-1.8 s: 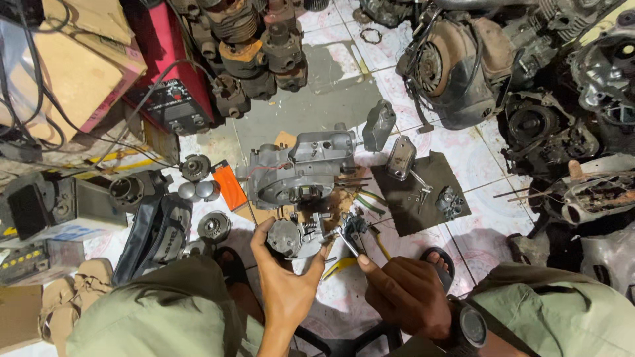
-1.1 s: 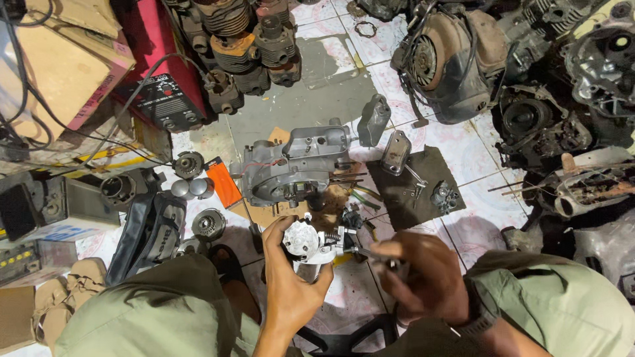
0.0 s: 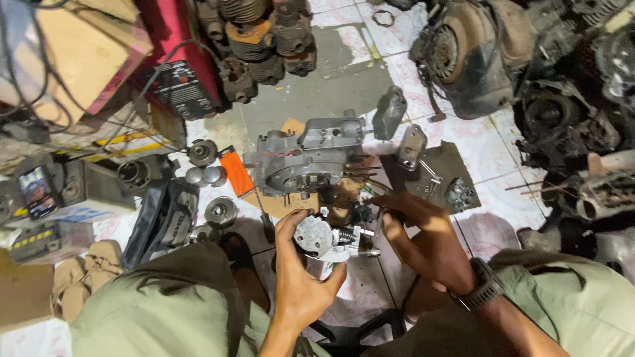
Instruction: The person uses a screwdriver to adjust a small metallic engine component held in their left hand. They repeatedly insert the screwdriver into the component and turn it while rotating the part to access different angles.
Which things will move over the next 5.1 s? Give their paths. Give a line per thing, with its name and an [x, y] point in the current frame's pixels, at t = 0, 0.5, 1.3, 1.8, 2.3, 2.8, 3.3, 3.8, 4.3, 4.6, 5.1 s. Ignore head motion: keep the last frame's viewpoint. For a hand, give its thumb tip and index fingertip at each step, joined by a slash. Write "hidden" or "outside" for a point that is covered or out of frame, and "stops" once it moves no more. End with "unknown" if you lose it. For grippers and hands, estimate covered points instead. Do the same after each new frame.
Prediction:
silver gear selector housing with round disc and spring: [324, 239] [278, 248] [258, 243] [269, 240] [259, 243] [257, 243] [259, 241] [271, 245] [308, 245] [327, 244] [330, 244]
L-shaped steel socket wrench: [378, 224] [333, 232] [330, 246] [338, 250] [330, 254] [325, 255] [328, 256] [336, 254] [376, 235] [391, 223] [390, 220]
left hand: [339, 258]/[303, 213] [300, 265]/[253, 225] [284, 252]/[230, 226] [294, 251]/[242, 224] [283, 254]/[231, 228] [281, 254]/[229, 229] [283, 251]/[231, 228] [293, 257]/[244, 225] [321, 262]/[285, 219] [340, 262]/[305, 216] [343, 261]/[308, 217]
right hand: [387, 216]/[373, 204] [335, 233]/[330, 211] [331, 257]/[331, 242] [334, 262]/[329, 231] [326, 260]/[315, 233] [321, 263]/[313, 239] [329, 266]/[318, 254] [339, 263]/[323, 242] [375, 239]/[392, 196] [388, 226]/[404, 185] [388, 216]/[391, 178]

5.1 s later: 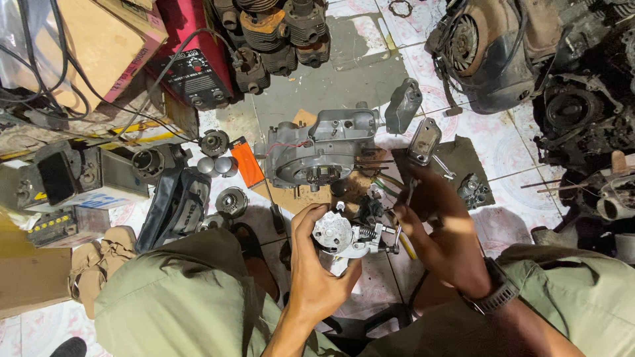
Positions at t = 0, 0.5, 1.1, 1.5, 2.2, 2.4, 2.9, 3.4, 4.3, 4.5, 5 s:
silver gear selector housing with round disc and spring: [343, 237] [321, 233] [300, 220] [315, 219] [330, 219] [340, 223] [354, 233] [358, 234] [341, 231] [331, 225] [328, 221]
L-shaped steel socket wrench: [405, 214] [377, 218] [365, 232] [382, 237] [399, 243] [415, 251] [418, 226] [417, 214] [387, 225] [387, 230] [395, 247]
left hand: [355, 254]/[322, 209] [338, 250]/[296, 207] [324, 232]/[274, 203] [340, 229]/[291, 200] [350, 233]/[306, 199] [355, 241]/[320, 201] [361, 250]/[335, 207] [364, 252]/[339, 208] [352, 247]/[320, 206] [350, 242]/[310, 203] [346, 233]/[304, 201]
right hand: [403, 210]/[408, 172] [380, 210]/[371, 197] [371, 247]/[376, 243] [387, 249]/[398, 255] [408, 260]/[405, 254] [416, 260]/[416, 250] [421, 224]/[422, 222] [414, 214]/[414, 211] [386, 222]/[377, 215] [390, 238]/[380, 237] [391, 255]/[391, 228]

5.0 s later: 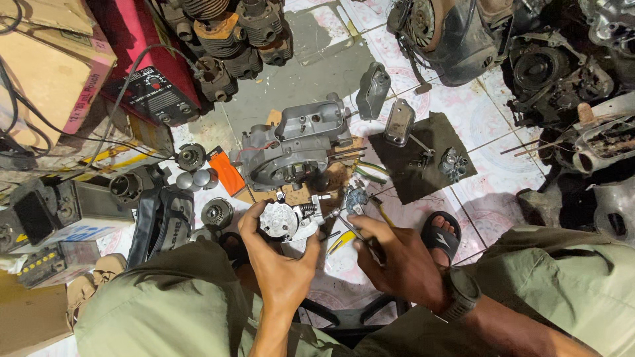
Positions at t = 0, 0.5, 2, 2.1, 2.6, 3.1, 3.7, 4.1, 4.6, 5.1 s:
silver gear selector housing with round disc and spring: [290, 221] [297, 223] [309, 232] [310, 232] [304, 232] [279, 226] [286, 226] [309, 232] [319, 234] [319, 234]
L-shaped steel socket wrench: [359, 236] [367, 239] [360, 198] [360, 198] [354, 205] [345, 229] [353, 234] [370, 212] [372, 205] [372, 206]
left hand: [311, 230]/[262, 205] [314, 236]/[270, 206] [317, 246]/[282, 211] [318, 246]/[283, 211] [319, 245]/[276, 210] [301, 235]/[250, 211] [304, 236]/[257, 210] [319, 244]/[283, 212] [328, 247]/[292, 214] [326, 247]/[292, 213]
right hand: [357, 245]/[352, 218] [364, 251]/[358, 235] [390, 195]/[366, 196] [384, 196]/[364, 202] [353, 197]/[347, 193] [341, 237]/[341, 229] [350, 245]/[351, 232] [363, 218]/[369, 208] [368, 205]/[366, 199] [367, 206]/[371, 196]

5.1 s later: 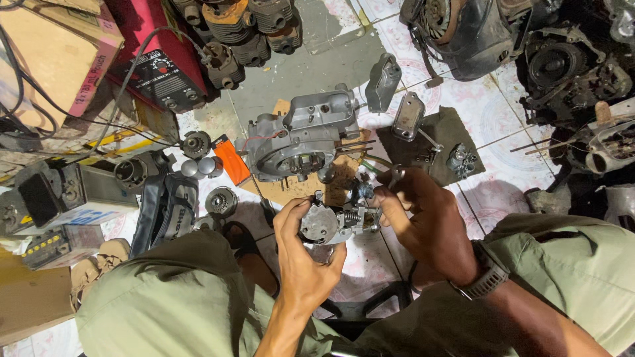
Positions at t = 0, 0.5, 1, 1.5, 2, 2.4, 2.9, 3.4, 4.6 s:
silver gear selector housing with round disc and spring: [329, 225] [330, 228] [294, 219] [291, 216] [317, 222] [326, 225] [293, 215] [302, 217] [311, 219]
L-shaped steel socket wrench: [386, 198] [382, 201] [354, 214] [355, 222] [383, 210] [384, 197] [362, 202] [362, 211] [383, 217]
left hand: [336, 239]/[304, 203] [340, 243]/[304, 207] [314, 228]/[262, 204] [310, 225]/[258, 203] [328, 233]/[288, 203] [334, 237]/[300, 205] [319, 224]/[265, 200] [332, 230]/[286, 199] [331, 235]/[287, 198]
right hand: [381, 199]/[385, 188] [376, 197]/[385, 155] [355, 229]/[352, 215] [360, 238]/[351, 212] [373, 215]/[374, 207] [374, 203]/[381, 199] [375, 213]/[370, 194] [365, 220]/[362, 203] [379, 225]/[376, 209]

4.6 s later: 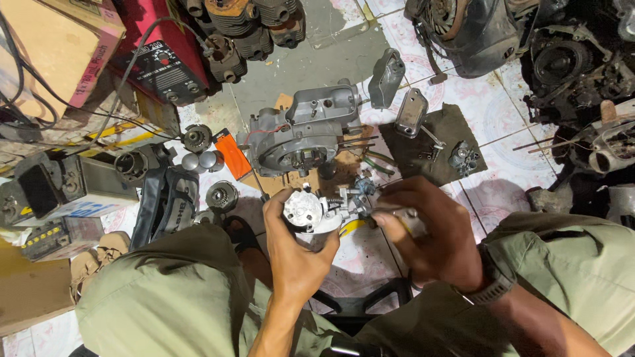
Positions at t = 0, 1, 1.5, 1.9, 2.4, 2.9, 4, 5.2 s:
silver gear selector housing with round disc and spring: [314, 212] [303, 214] [288, 208] [299, 207] [315, 212] [324, 219] [292, 210] [330, 224]
L-shaped steel socket wrench: [387, 211] [364, 204] [363, 218] [367, 214] [384, 212] [386, 198] [358, 222] [391, 202]
left hand: [333, 229]/[289, 191] [329, 229]/[278, 192] [316, 214]/[262, 192] [323, 216]/[271, 190] [331, 230]/[292, 191] [341, 236]/[302, 193] [319, 218]/[264, 194] [346, 243]/[309, 198]
right hand: [382, 219]/[380, 203] [362, 212]/[359, 196] [362, 226]/[356, 209] [372, 227]/[361, 211] [382, 224]/[393, 194] [385, 192]/[389, 169] [362, 235]/[372, 238] [399, 191]/[394, 163]

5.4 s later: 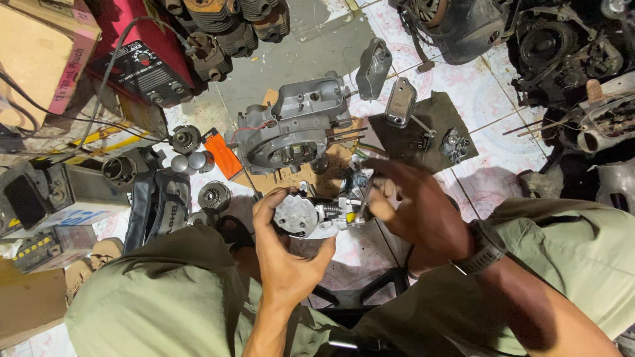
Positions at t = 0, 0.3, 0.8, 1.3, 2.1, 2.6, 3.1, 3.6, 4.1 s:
silver gear selector housing with round disc and spring: [307, 217] [297, 214] [283, 208] [298, 210] [312, 215] [306, 217] [291, 213] [285, 209] [299, 211]
L-shaped steel socket wrench: [365, 197] [357, 203] [352, 218] [375, 210] [378, 192] [362, 197] [353, 213] [356, 218] [371, 214]
left hand: [329, 234]/[283, 193] [321, 226]/[268, 194] [308, 215]/[252, 191] [317, 223]/[271, 190] [327, 231]/[288, 190] [326, 231]/[280, 192] [319, 222]/[263, 192] [310, 216]/[254, 192] [318, 225]/[271, 192]
right hand: [371, 195]/[365, 166] [358, 208]/[360, 198] [353, 231]/[347, 197] [371, 223]/[380, 204] [377, 203]/[392, 151] [371, 193]/[360, 173] [349, 220]/[360, 224] [354, 228]/[351, 208] [366, 224]/[376, 210]

